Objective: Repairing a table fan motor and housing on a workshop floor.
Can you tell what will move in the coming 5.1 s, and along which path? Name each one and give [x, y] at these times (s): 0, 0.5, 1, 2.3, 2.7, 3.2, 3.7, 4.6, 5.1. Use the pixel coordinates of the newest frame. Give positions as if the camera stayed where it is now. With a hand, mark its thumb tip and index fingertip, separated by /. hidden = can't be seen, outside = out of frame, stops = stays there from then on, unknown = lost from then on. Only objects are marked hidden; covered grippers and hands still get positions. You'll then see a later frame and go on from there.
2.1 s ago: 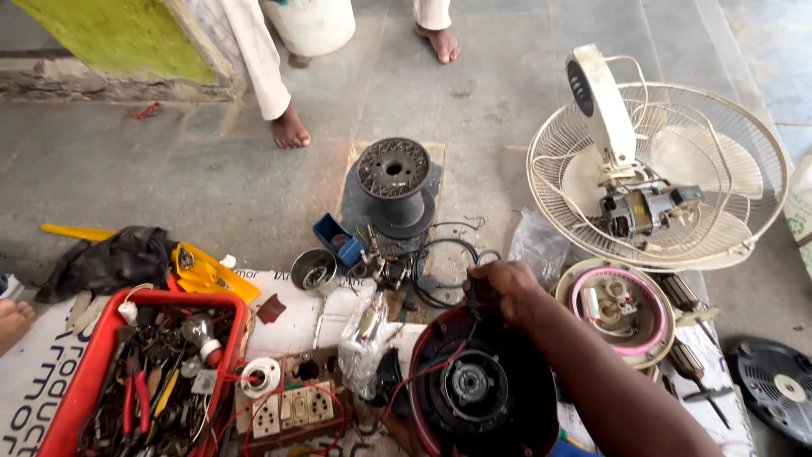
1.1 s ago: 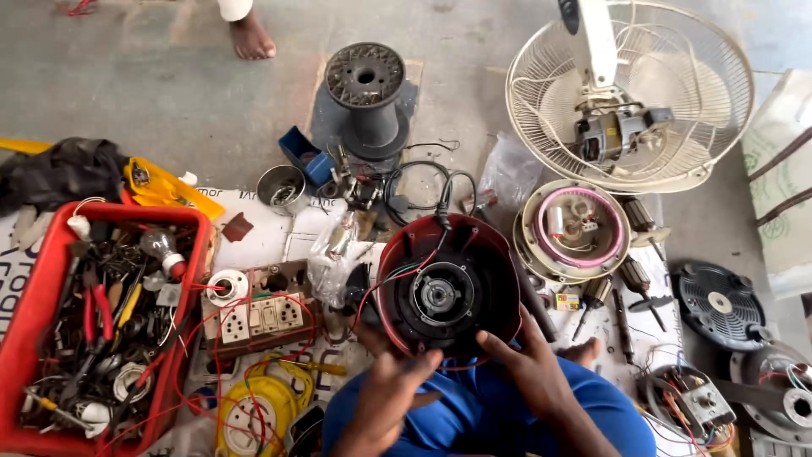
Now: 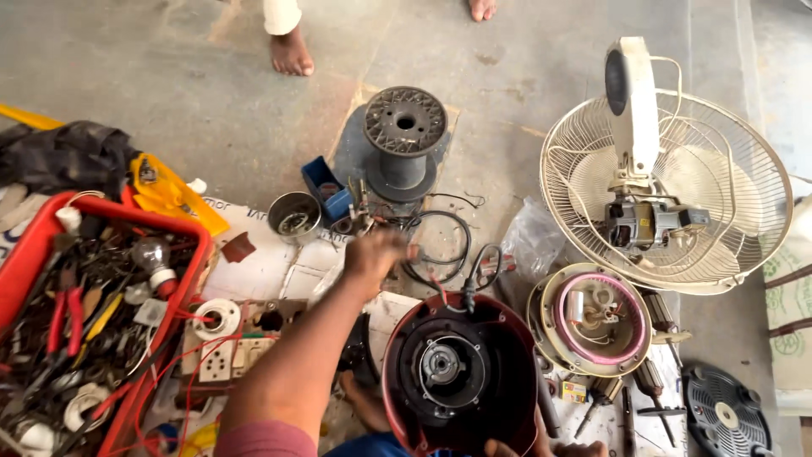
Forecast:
red and black motor housing: [459, 373] [463, 360] [457, 337] stops
motor armature with white fan: hidden hidden hidden [304, 235] [378, 366] [414, 404] [437, 414] [467, 378] [481, 421]
clear plastic bag: [340, 292] [340, 292] [340, 292] [301, 289] [407, 367] [453, 400] [468, 402] [457, 390] [265, 432]
left hand: [411, 247]/[410, 239] [366, 272]/[348, 215] outside/[526, 435] [305, 248]/[309, 237] [392, 373]/[382, 352] [417, 405]/[405, 365] [439, 406]/[430, 374] [365, 325]/[382, 311] outside/[276, 416]
right hand: [492, 437]/[521, 375] [501, 439]/[523, 381] [530, 441]/[545, 406] outside [476, 438]/[480, 421] [558, 447]/[571, 393] outside outside unknown

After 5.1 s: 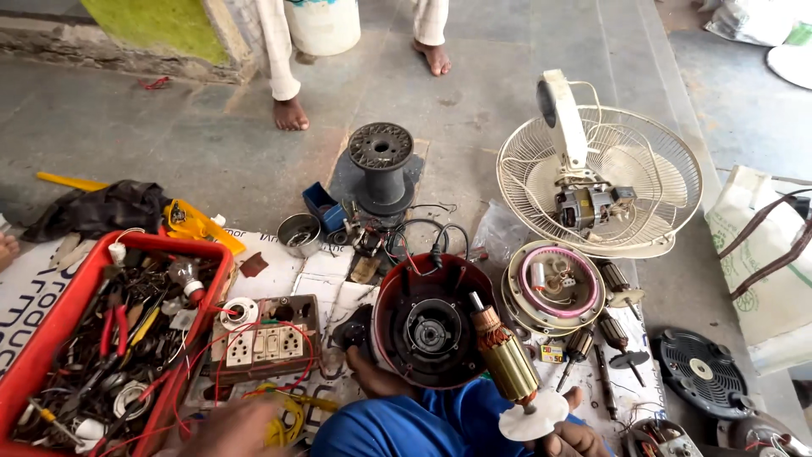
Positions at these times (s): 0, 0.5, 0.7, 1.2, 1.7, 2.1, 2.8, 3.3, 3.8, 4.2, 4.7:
motor armature with white fan: [463, 371] [475, 395] [488, 443] [484, 330] [434, 320] [439, 315] [440, 316] [439, 318] [438, 322] [443, 330] [435, 329]
clear plastic bag: [291, 419] outside stops
left hand: [297, 432]/[294, 392] [492, 434]/[490, 384] outside/[480, 434] [357, 370]/[349, 347] [366, 404]/[367, 393] [369, 403]/[369, 392] [373, 400]/[376, 389] [374, 399]/[377, 388] [378, 398]/[379, 389] [380, 395]/[382, 386] [390, 383]/[396, 379]

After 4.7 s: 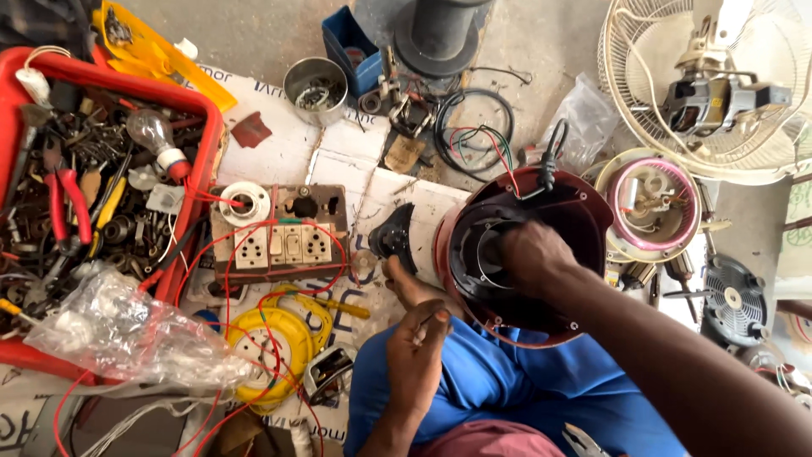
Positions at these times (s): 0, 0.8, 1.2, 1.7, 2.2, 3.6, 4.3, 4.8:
motor armature with white fan: [495, 250] [503, 250] [502, 252] [502, 254] [501, 255] [504, 257] [505, 255] [529, 264]
left hand: [443, 317]/[446, 307] [475, 309]/[452, 273] [479, 308]/[450, 273] [475, 305]/[450, 272] [477, 308]/[449, 273] [482, 299]/[448, 260] [464, 296]/[440, 231] [464, 286]/[442, 227]
right hand: [499, 272]/[498, 260] [503, 264]/[520, 243] [526, 273]/[498, 247] [513, 259]/[512, 249] [499, 259]/[527, 252] [499, 268]/[511, 240] [507, 253]/[525, 260] [566, 259]/[550, 252]

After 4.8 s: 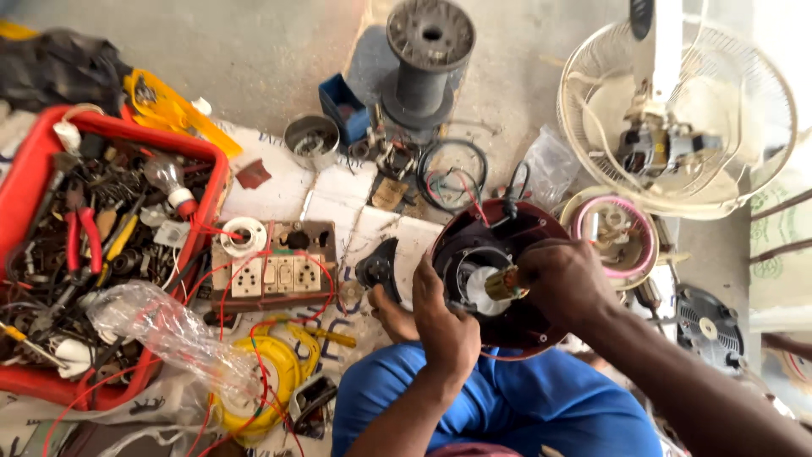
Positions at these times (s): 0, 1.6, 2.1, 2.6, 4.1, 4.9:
red and black motor housing: [497, 278] [517, 290] stops
motor armature with white fan: [504, 284] hidden hidden [432, 424] hidden hidden
motor stator with colored wires: hidden hidden [668, 420] [710, 425] [692, 412] [721, 406]
right hand: [535, 279]/[521, 273] outside [672, 444]/[704, 418] [722, 456]/[744, 436] outside/[725, 384] [734, 438]/[710, 362]

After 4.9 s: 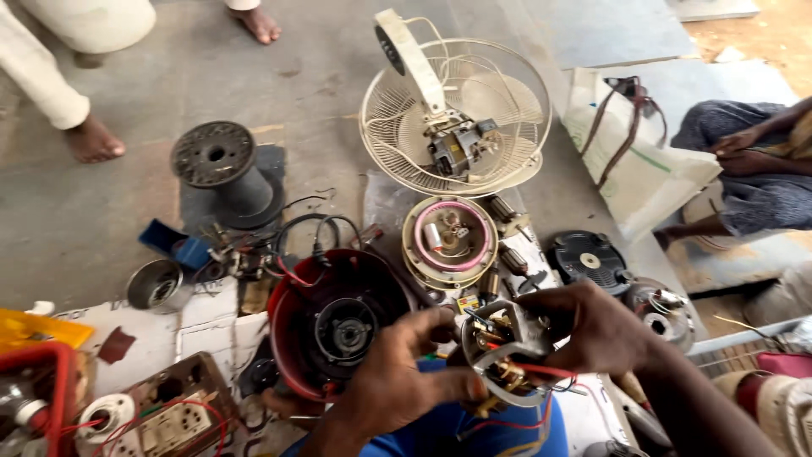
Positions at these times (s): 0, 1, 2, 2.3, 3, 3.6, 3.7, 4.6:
motor armature with white fan: hidden [371, 412] hidden hidden [559, 323] outside outside [408, 415]
motor stator with colored wires: [507, 349] [223, 379] [142, 411] [168, 418] [206, 389] [220, 405] [215, 408] [207, 412]
left hand: [480, 386]/[456, 317] [148, 392]/[220, 369] [49, 430]/[121, 376] [87, 429]/[151, 390] [145, 400]/[196, 361] [146, 426]/[232, 370] [143, 427]/[240, 371] [166, 434]/[231, 391]
right hand: [530, 372]/[503, 312] [374, 438]/[369, 397] unknown

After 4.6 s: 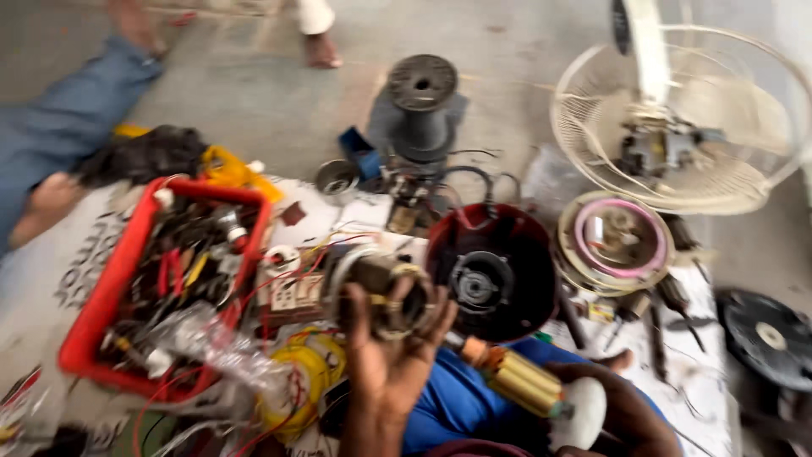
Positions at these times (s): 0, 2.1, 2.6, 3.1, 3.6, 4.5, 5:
motor armature with white fan: [523, 382] [478, 350] [476, 336] [475, 325] [457, 317] [442, 314] [454, 326]
motor stator with colored wires: [378, 292] [436, 284] [485, 296] [441, 281] [418, 288] [397, 288] [414, 297]
left hand: [348, 292]/[398, 285] [458, 350]/[453, 265] [493, 369]/[475, 281] [443, 318]/[446, 272] [417, 310]/[433, 279] [401, 304]/[389, 280] [420, 315]/[412, 284]

